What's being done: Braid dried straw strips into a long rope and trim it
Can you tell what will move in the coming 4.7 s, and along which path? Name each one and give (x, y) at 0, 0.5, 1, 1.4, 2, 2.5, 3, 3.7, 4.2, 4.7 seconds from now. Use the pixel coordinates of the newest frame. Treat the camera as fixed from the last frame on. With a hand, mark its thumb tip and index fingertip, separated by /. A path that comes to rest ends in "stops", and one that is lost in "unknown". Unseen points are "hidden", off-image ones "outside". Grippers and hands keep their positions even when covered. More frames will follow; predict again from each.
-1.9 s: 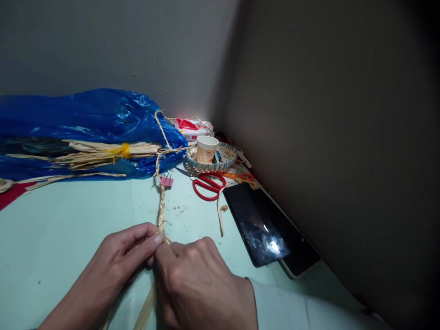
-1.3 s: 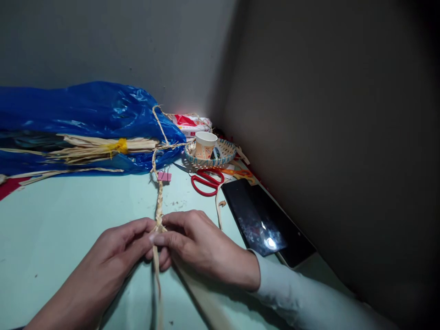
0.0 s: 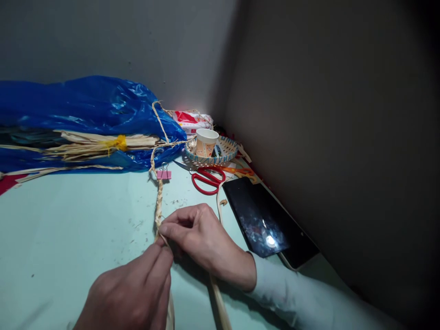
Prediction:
left hand: (160, 274)/(178, 256) (170, 234)/(160, 229) (166, 228)/(162, 238) (170, 230)/(161, 244) (167, 229)/(163, 241) (166, 231)/(163, 241) (167, 232)/(164, 245) unknown
right hand: (162, 229)/(158, 242) (162, 231)/(160, 235) (166, 228)/(163, 246) (178, 239)/(177, 247) (159, 265)/(154, 263) (166, 225)/(160, 237) (163, 229)/(165, 254) (162, 233)/(161, 257) (162, 229)/(156, 256) (168, 235)/(166, 259)

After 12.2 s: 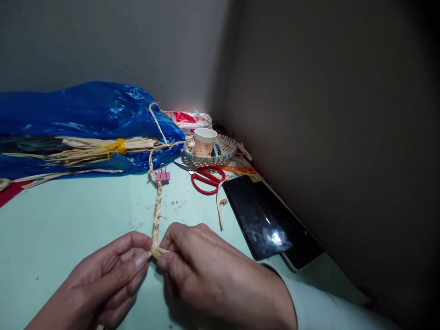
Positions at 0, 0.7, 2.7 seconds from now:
right hand: (165, 258)/(168, 267) (163, 276)/(165, 286) (157, 258)/(150, 289)

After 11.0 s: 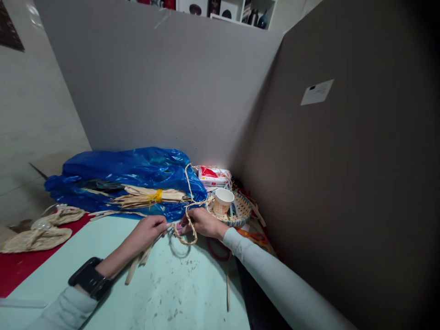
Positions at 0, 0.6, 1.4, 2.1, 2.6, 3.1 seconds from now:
braided straw rope: (190, 243) (191, 243) (201, 230) (198, 205) (199, 206) (193, 205)

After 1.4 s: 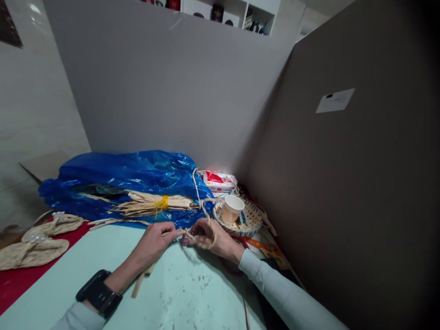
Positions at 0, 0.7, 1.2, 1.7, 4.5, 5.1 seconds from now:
braided straw rope: (212, 240) (207, 213) (209, 214) (204, 213) (197, 210) (210, 198)
left hand: (182, 230)/(169, 241) (184, 233)/(172, 244) (181, 232)/(178, 240) (182, 235)/(175, 244) (188, 244)/(180, 251) (187, 243)/(191, 248)
right hand: (187, 240)/(193, 236) (185, 242)/(187, 234) (185, 240)/(185, 232) (186, 242)/(190, 235) (186, 247)/(191, 236) (212, 143)/(215, 151)

